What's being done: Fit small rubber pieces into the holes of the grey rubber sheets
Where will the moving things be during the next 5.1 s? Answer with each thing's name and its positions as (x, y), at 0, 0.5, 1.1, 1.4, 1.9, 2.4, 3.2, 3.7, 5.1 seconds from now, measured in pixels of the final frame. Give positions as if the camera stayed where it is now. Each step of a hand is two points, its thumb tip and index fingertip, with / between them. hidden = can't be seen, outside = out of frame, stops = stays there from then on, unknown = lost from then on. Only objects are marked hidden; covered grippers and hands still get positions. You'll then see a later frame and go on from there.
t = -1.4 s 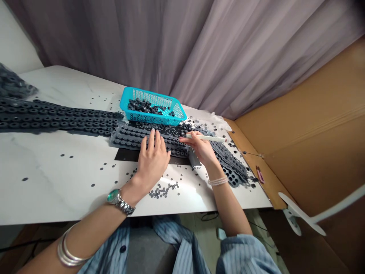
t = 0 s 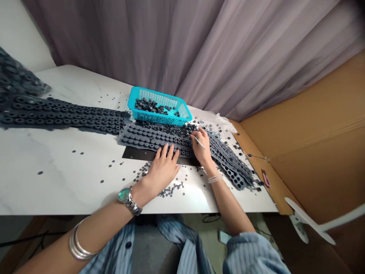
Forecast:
white pen-like pick tool: (199, 142) (190, 145) (189, 147) (188, 149) (194, 140) (190, 146) (199, 139) (192, 144) (192, 148)
right hand: (192, 134)/(189, 135) (176, 141)/(173, 141) (175, 141)/(172, 141) (183, 135)/(179, 134) (179, 137)/(178, 138) (176, 140)/(174, 140) (183, 134)/(181, 136) (177, 140)/(174, 140) (177, 144)/(175, 145)

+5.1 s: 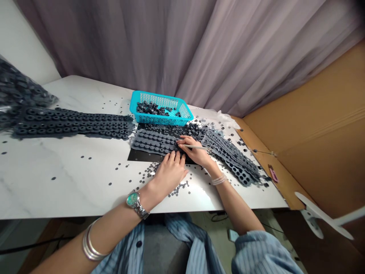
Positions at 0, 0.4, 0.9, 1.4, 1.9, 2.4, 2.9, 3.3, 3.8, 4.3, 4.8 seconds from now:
white pen-like pick tool: (195, 147) (191, 152) (196, 143) (215, 135) (195, 140) (192, 143) (188, 141) (196, 142) (192, 147) (185, 151) (200, 137)
right hand: (180, 145)/(178, 146) (180, 142)/(177, 142) (192, 133)/(190, 133) (199, 128)/(196, 132) (179, 137)/(177, 139) (177, 140)/(175, 140) (183, 133)/(181, 134) (182, 141)/(180, 143) (177, 142)/(174, 144) (182, 137)/(178, 140) (184, 134)/(182, 136)

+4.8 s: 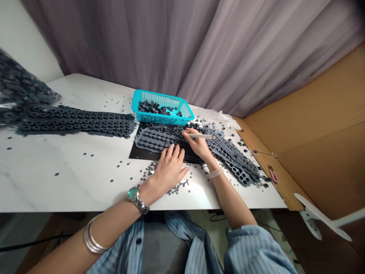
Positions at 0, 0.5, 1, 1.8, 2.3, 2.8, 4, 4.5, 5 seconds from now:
white pen-like pick tool: (200, 136) (191, 140) (185, 146) (193, 140) (189, 145) (196, 138) (193, 143) (189, 147) (197, 138)
left hand: (187, 165)/(183, 149) (183, 161)/(178, 149) (182, 162)/(178, 150) (182, 163)/(179, 149) (182, 163)/(178, 150) (182, 163)/(179, 148) (181, 157)/(179, 149) stops
right hand: (184, 133)/(183, 135) (176, 138)/(174, 139) (177, 137)/(175, 138) (177, 139)/(175, 139) (175, 139)/(173, 139) (184, 134)/(182, 132) (177, 140)/(175, 140) (175, 140)/(173, 140) (187, 132)/(184, 133)

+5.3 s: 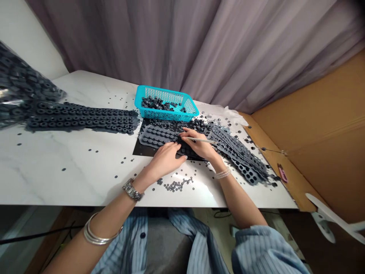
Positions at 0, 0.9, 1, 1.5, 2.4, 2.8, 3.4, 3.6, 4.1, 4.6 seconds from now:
white pen-like pick tool: (200, 140) (190, 151) (198, 139) (213, 133) (200, 134) (192, 144) (188, 149) (187, 152) (201, 135) (190, 141)
left hand: (185, 155)/(182, 147) (185, 156)/(184, 147) (185, 156)/(183, 145) (170, 138)/(172, 134) (152, 122)/(151, 121) (166, 140)/(169, 138) (167, 147)/(171, 140) (166, 149)/(170, 141) stops
right hand: (184, 138)/(182, 138) (180, 137)/(177, 138) (191, 127)/(188, 128) (204, 123)/(202, 124) (183, 129)/(182, 129) (176, 138)/(175, 139) (175, 140)/(173, 140) (174, 138)/(172, 139) (188, 130)/(188, 132) (176, 137)/(175, 138)

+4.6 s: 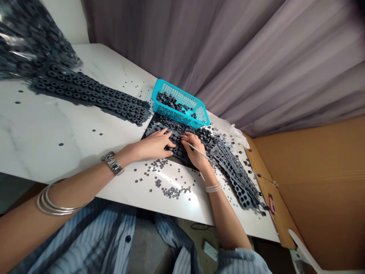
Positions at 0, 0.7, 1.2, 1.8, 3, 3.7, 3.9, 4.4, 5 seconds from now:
white pen-like pick tool: (196, 149) (204, 145) (193, 149) (202, 145) (194, 153) (204, 147) (209, 146) (194, 156) (187, 163)
right hand: (183, 141)/(182, 142) (192, 136)/(190, 137) (179, 140)/(177, 141) (192, 133)/(190, 134) (178, 144)/(176, 144) (199, 136)/(193, 134) (199, 136)/(198, 137) (179, 146)/(176, 145) (176, 146)/(172, 145)

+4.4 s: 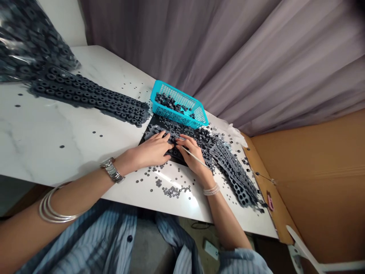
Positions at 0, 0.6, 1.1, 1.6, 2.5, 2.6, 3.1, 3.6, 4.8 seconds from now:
white pen-like pick tool: (193, 155) (187, 162) (189, 164) (198, 150) (189, 149) (188, 150) (190, 141) (191, 153) (194, 147)
right hand: (178, 146)/(176, 145) (175, 146)/(171, 145) (175, 148)/(171, 147) (192, 138)/(187, 136) (174, 140)/(172, 140) (173, 139)/(171, 139) (183, 131)/(181, 133) (175, 143)/(173, 143) (184, 133)/(181, 133)

